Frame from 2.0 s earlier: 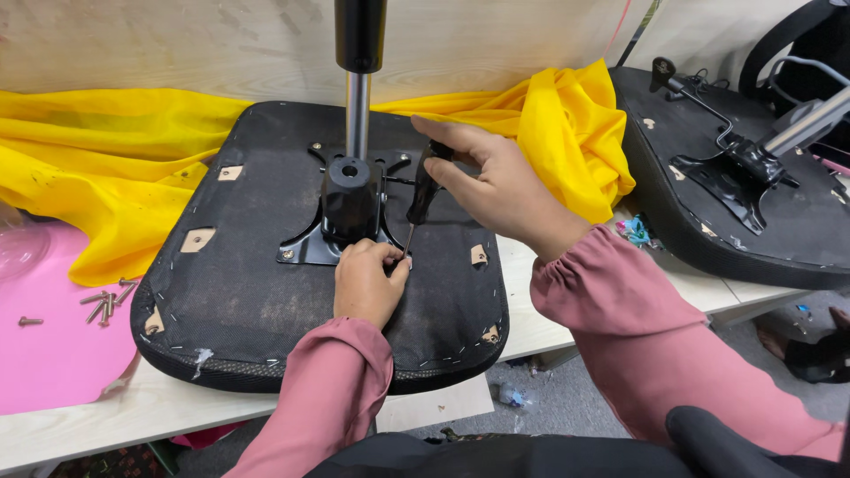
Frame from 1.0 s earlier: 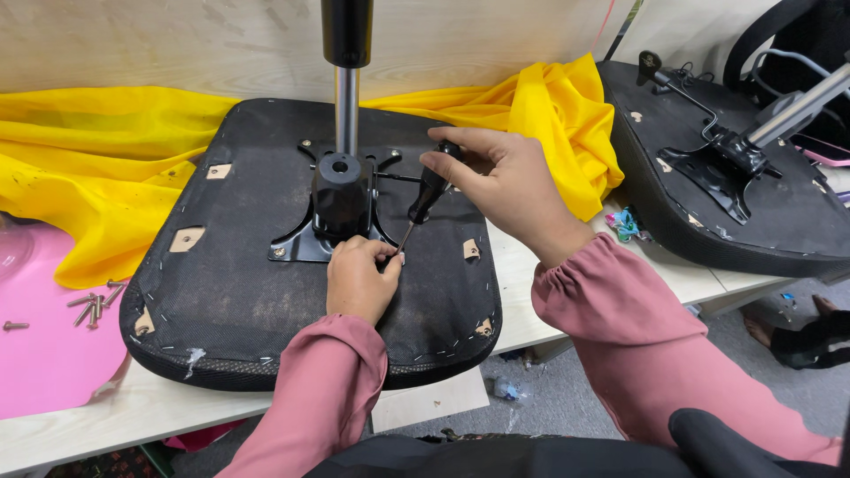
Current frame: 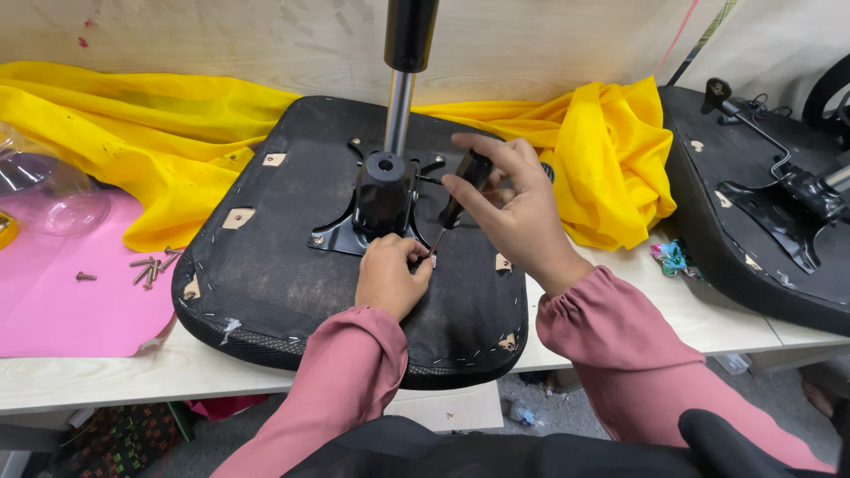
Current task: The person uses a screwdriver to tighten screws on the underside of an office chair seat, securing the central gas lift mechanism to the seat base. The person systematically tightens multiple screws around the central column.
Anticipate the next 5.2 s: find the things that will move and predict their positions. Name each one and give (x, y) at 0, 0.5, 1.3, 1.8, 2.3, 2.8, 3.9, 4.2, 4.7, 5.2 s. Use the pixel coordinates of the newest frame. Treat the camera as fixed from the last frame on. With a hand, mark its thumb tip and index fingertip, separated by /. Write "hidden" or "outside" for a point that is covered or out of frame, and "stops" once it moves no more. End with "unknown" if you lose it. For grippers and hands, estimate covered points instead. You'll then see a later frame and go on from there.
black-handled screwdriver: (458, 199) (505, 168) (489, 98) (490, 95) (492, 100) (494, 100) (492, 103) (492, 101) (482, 99) (474, 93)
black office chair seat with gas lift column: (364, 239) (364, 239) (370, 239) (373, 240) (370, 237) (375, 236) (383, 234) (382, 233) (383, 232) (375, 242)
left hand: (430, 261)/(425, 257) (426, 249)/(428, 248) (414, 182)/(383, 147) (416, 181)/(386, 141) (411, 179)/(394, 144) (392, 129)/(388, 119) (443, 42)/(418, 22) (441, 44)/(418, 28) (447, 46)/(425, 27) (376, 149)/(378, 142)
right hand: (449, 190)/(457, 147) (535, 147)/(543, 110) (499, 83)/(510, 49) (499, 79)/(511, 46) (502, 85)/(514, 53) (505, 87)/(517, 57) (503, 90)/(515, 59) (503, 88)/(514, 59) (490, 83)/(501, 53) (482, 75)/(489, 42)

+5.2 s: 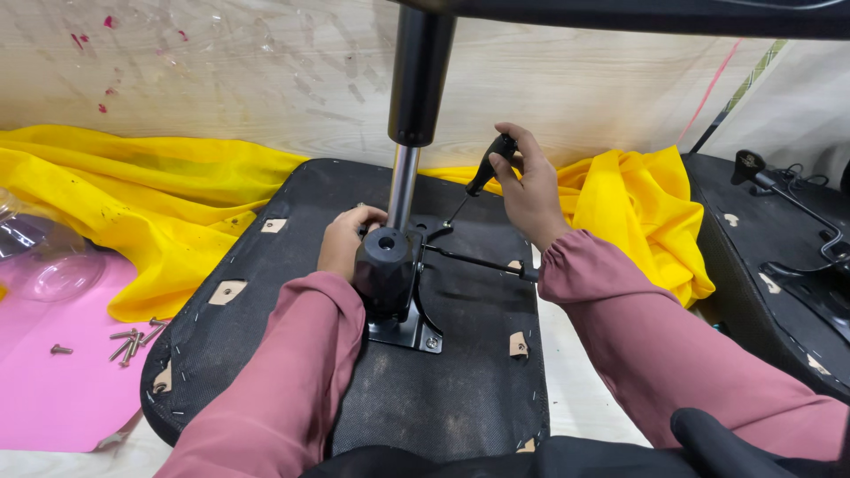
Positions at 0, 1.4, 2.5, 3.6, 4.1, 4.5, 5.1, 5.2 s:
black-handled screwdriver: (482, 175) (455, 171) (474, 173) (475, 173) (473, 184) (474, 185) (436, 222) (428, 227)
left hand: (378, 226)/(381, 217) (371, 224)/(372, 222) (371, 224)/(373, 221) (369, 225)/(370, 224) (378, 233)/(371, 219) (362, 265)/(373, 222) (355, 289)/(342, 286) (353, 294)/(342, 290)
right hand: (491, 158)/(498, 126) (456, 149)/(453, 118) (477, 149)/(490, 139) (484, 149)/(488, 131) (483, 169)/(483, 143) (485, 183)/(484, 152) (449, 217)/(449, 186) (443, 223)/(445, 190)

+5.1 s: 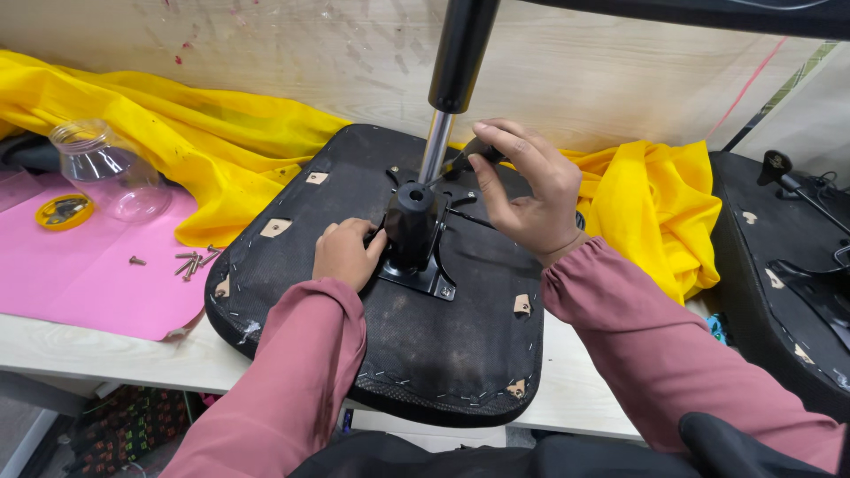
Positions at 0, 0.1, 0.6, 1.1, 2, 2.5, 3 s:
black-handled screwdriver: (465, 159) (458, 160) (384, 143) (370, 134) (362, 127) (369, 127) (375, 122)
left hand: (384, 232)/(372, 229) (382, 235)/(372, 232) (357, 225)/(353, 228) (352, 228)/(351, 210) (372, 216)/(378, 187) stops
right hand: (477, 158)/(480, 127) (471, 160)/(477, 128) (393, 142)/(393, 109) (373, 121)/(379, 103) (365, 111)/(371, 95) (373, 111)/(380, 95) (377, 96)/(383, 71)

